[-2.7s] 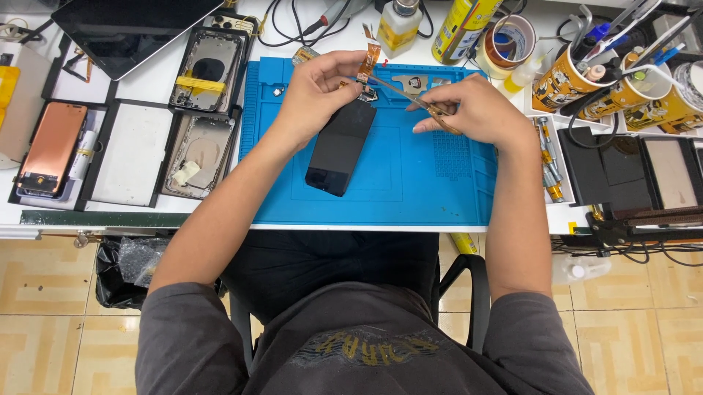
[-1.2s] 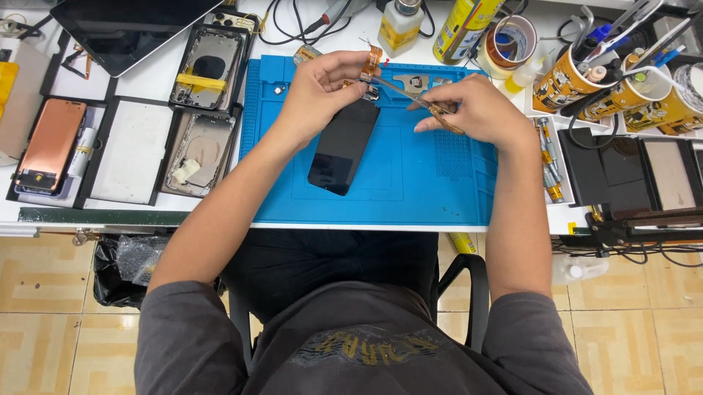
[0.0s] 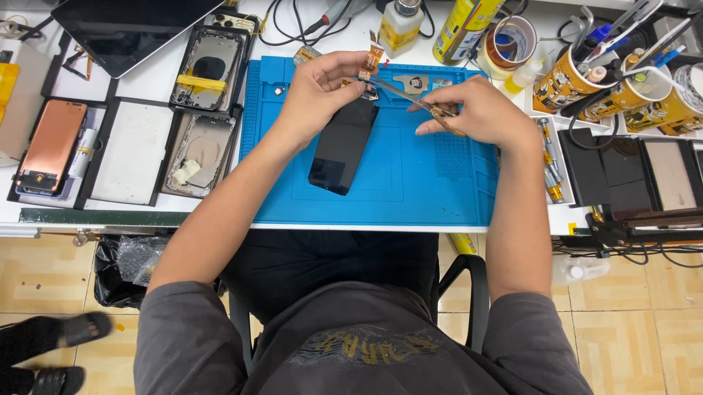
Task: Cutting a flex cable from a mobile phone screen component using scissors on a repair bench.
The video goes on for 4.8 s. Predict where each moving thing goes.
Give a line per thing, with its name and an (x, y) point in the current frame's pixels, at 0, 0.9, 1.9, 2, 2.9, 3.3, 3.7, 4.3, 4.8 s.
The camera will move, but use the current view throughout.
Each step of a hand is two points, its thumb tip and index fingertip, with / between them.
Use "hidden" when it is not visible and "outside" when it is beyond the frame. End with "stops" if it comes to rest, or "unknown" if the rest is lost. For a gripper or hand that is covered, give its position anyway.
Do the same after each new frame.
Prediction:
gold-handled scissors: (418, 102) (422, 106) (675, 113) (693, 99) (618, 49) stops
orange flex cable: (375, 56) (376, 59) (369, 67) (371, 67) (347, 66) (343, 75) (356, 79) (376, 85) (385, 45)
left hand: (364, 84)/(370, 57) (366, 84)/(366, 44) (367, 66)/(373, 48) (369, 66)/(375, 49) (345, 54)/(355, 41) (338, 58)/(349, 42) (351, 68)/(356, 55) (383, 91)/(375, 84) (365, 60)/(353, 41)
right hand: (418, 135)/(410, 113) (424, 135)/(415, 114) (673, 103)/(700, 61) (686, 101)/outside outside/(261, 392) (289, 392)/(259, 386) (343, 96)/(331, 89) (382, 86)/(368, 78) (394, 66)/(395, 57)

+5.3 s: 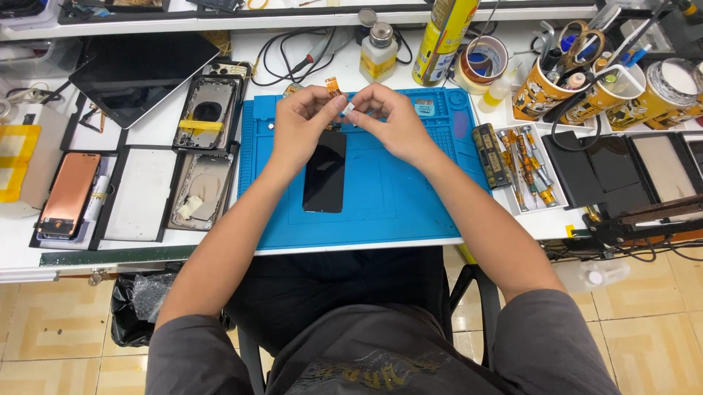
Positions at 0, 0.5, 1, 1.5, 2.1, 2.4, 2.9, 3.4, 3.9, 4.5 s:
orange flex cable: (336, 92) (339, 97) (352, 98) (355, 103) (350, 113) (350, 111) (346, 111) (352, 106) stops
left hand: (349, 96)/(347, 96) (338, 91)/(338, 86) (344, 104)/(341, 101) (348, 109)/(355, 114) (348, 117)/(351, 124) (347, 116)/(349, 124) (342, 113)/(344, 122) (337, 96)/(348, 97) (350, 109)/(349, 113) (349, 108)/(349, 104)
right hand: (347, 115)/(349, 106) (352, 115)/(349, 113) (362, 99)/(362, 97) (362, 104)/(353, 88) (357, 111)/(354, 95) (353, 117)/(357, 89) (351, 112)/(348, 99) (354, 110)/(358, 80) (351, 112)/(351, 89) (355, 108)/(350, 87)

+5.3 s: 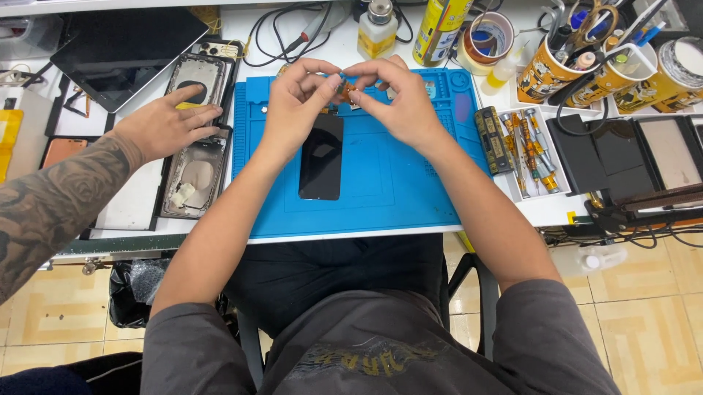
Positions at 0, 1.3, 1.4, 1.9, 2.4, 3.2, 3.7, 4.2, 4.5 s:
left hand: (337, 80)/(338, 73) (345, 96)/(350, 94) (345, 95)/(350, 93) (347, 93)/(351, 93) (342, 88)/(349, 91) (345, 94)/(347, 90) (345, 93)/(348, 86) (345, 90)/(345, 88) (342, 86)/(342, 87)
right hand: (353, 92)/(345, 70) (348, 96)/(341, 84) (350, 98)/(341, 83) (352, 96)/(343, 78) (353, 90)/(346, 75) (352, 92)/(347, 76) (356, 87)/(348, 73) (355, 85)/(348, 71) (358, 82)/(349, 65)

